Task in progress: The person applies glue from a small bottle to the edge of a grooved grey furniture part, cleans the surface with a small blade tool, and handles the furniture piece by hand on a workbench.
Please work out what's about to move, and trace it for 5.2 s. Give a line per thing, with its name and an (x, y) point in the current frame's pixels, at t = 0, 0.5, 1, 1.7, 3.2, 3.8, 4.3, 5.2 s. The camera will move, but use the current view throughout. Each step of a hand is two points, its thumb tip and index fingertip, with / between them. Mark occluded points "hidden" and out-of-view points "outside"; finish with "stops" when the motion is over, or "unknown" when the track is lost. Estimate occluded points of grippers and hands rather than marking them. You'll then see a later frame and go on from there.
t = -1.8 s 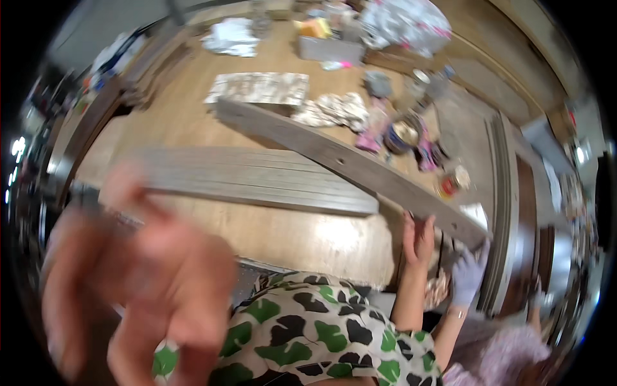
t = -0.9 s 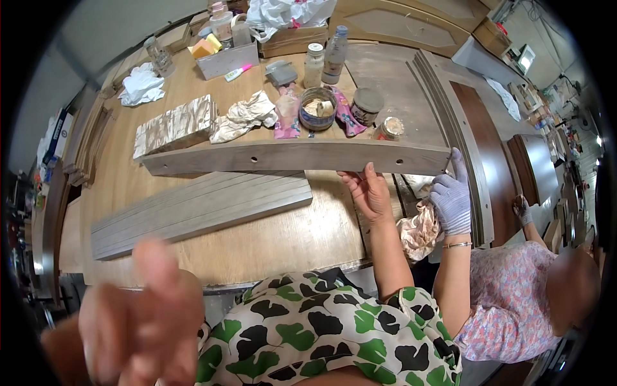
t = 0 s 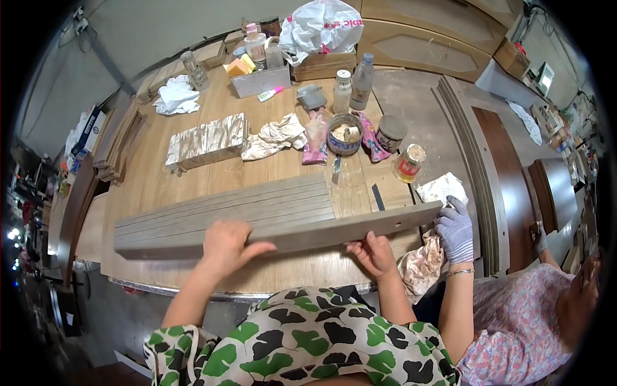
long grey wooden slat with holes: (284, 238) (270, 261) (268, 253) (278, 264) (253, 309) (263, 279) (261, 264) (258, 269)
small white glue bottle: (266, 95) (266, 95) (266, 95) (266, 95) hidden (377, 195) (385, 267) (380, 266)
pink glue bottle cap: (279, 89) (279, 89) (279, 89) (279, 89) (287, 91) (376, 178) (378, 250) (376, 253)
left hand: (271, 251)/(244, 241) (251, 274)/(235, 269) (319, 251)/(316, 233) (334, 260)/(328, 250) (336, 272)/(332, 265) (324, 267)/(334, 249) (359, 259)/(368, 234) (378, 246)/(378, 244)
right hand: (371, 231)/(353, 233) (335, 262)/(328, 268) (393, 259)/(389, 262) (394, 255)/(393, 256) (262, 102)/(268, 99) (379, 203)/(386, 185) (379, 271)/(380, 260) (372, 272)/(366, 265)

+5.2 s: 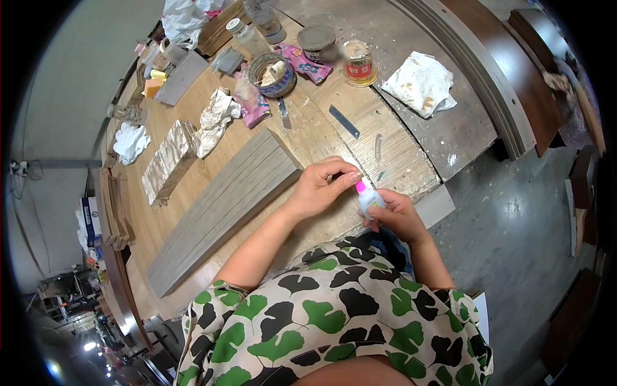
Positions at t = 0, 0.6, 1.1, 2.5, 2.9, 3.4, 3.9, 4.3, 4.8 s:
long grey wooden slat with holes: (275, 246) (275, 246) (275, 246) (275, 246) (275, 246) (275, 246) (275, 246) (272, 243) (286, 229)
small white glue bottle: (370, 202) (368, 213) (362, 204) (353, 215) (335, 236) (315, 189) (371, 203) (404, 179) (399, 176)
pink glue bottle cap: (361, 186) (351, 183) (344, 177) (390, 196) (395, 210) (406, 158) (399, 149) stops
left hand: (357, 179)/(360, 175) (359, 192)/(361, 192) (355, 182)/(357, 184) (368, 221)/(356, 209) (359, 242)/(359, 240) (333, 194)/(338, 178) (364, 217)/(357, 193) (350, 194)/(344, 176) (348, 172)/(350, 172)
right hand: (368, 208)/(361, 201) (370, 219)/(361, 218) (356, 211)/(353, 203) (362, 191)/(375, 210) (369, 206)/(385, 222) (395, 161)/(415, 159) (386, 205)/(379, 188) (414, 179)/(408, 173) (406, 177)/(398, 173)

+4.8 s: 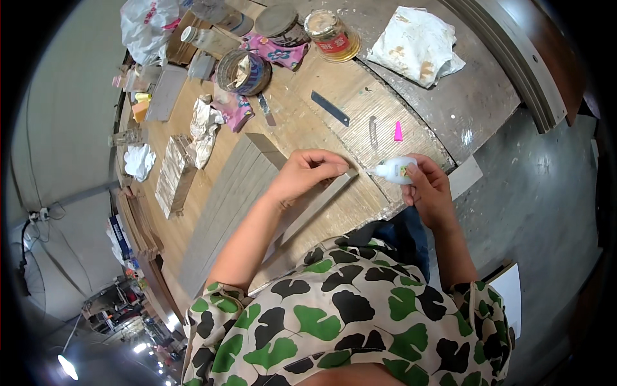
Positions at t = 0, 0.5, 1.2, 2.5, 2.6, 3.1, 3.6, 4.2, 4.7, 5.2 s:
small white glue bottle: (397, 171) (399, 175) (398, 174) (393, 176) (393, 176) (389, 176) (388, 177) (387, 178) stops
right hand: (411, 165)/(402, 159) (409, 169)/(403, 163) (408, 173)/(404, 162) (400, 183)/(404, 167) (400, 183)/(404, 168) (399, 182)/(403, 167) (399, 183)/(403, 168) (396, 185)/(400, 168) (396, 186)/(397, 171) unknown

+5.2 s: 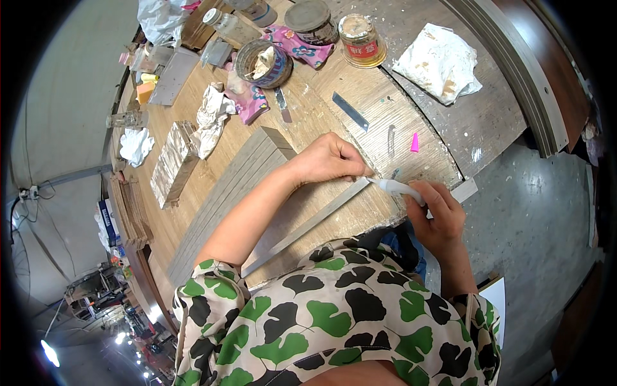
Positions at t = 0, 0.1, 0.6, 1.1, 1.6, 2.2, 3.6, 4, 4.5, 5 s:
long grey wooden slat with holes: (306, 227) (306, 227) (305, 228) (304, 228) (304, 228) (285, 243) (274, 249) (271, 253) (273, 252) (276, 249)
small white glue bottle: (400, 188) (400, 188) (399, 189) (397, 190) (398, 189) (429, 175) hidden hidden hidden (427, 151)
worn silver scraper blade: (282, 105) (282, 105) (282, 105) (282, 105) (282, 105) (282, 105) (282, 105) (282, 105) (318, 130) (370, 171)
left hand: (366, 172)/(364, 175) (365, 172)/(364, 175) (367, 172)/(364, 175) (366, 161)/(365, 165) (359, 199)/(366, 161) (352, 207)/(343, 175) (347, 205)/(329, 202) (348, 206)/(330, 205) (351, 206)/(335, 205) (345, 207)/(331, 202)

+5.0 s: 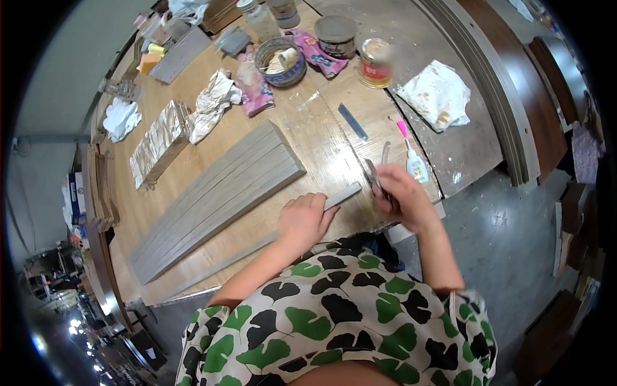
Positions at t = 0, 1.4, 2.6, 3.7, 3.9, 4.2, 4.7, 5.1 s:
worn silver scraper blade: (373, 177) (359, 188) (361, 185) (365, 171) (355, 178) (363, 172) (366, 172) (383, 160)
right hand: (380, 174)/(372, 173) (369, 215)/(364, 187) (375, 210)/(366, 185) (370, 195)/(368, 173) (364, 202)/(359, 179) (370, 195)/(366, 173) (372, 198)/(369, 175) (385, 182)/(381, 159)

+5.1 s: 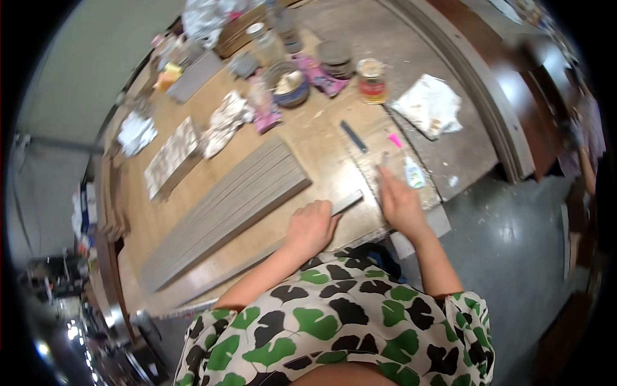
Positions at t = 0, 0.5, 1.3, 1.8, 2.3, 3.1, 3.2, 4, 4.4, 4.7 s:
long grey wooden slat with holes: (270, 251) (260, 256) (272, 259) (265, 260) (264, 258) (268, 256) (268, 256) (260, 259) (233, 251) (234, 250)
worn silver scraper blade: (379, 169) (327, 153) stops
left hand: (339, 218)/(325, 212) (326, 227)/(311, 224) (322, 239)/(314, 231) (322, 236)/(308, 231) (322, 230)/(311, 226) (326, 229)/(317, 224) (326, 230)/(317, 225) (327, 226)/(315, 224) (282, 218)/(259, 195) (265, 235)/(233, 205)
right hand: (382, 188)/(376, 167) (359, 179)/(353, 172) (346, 211)/(344, 206) (350, 210)/(346, 204) (353, 207)/(349, 201) (354, 199)/(354, 197) (353, 199)/(353, 197) (396, 159)/(395, 152) (360, 176)/(359, 168) (340, 198)/(338, 189)

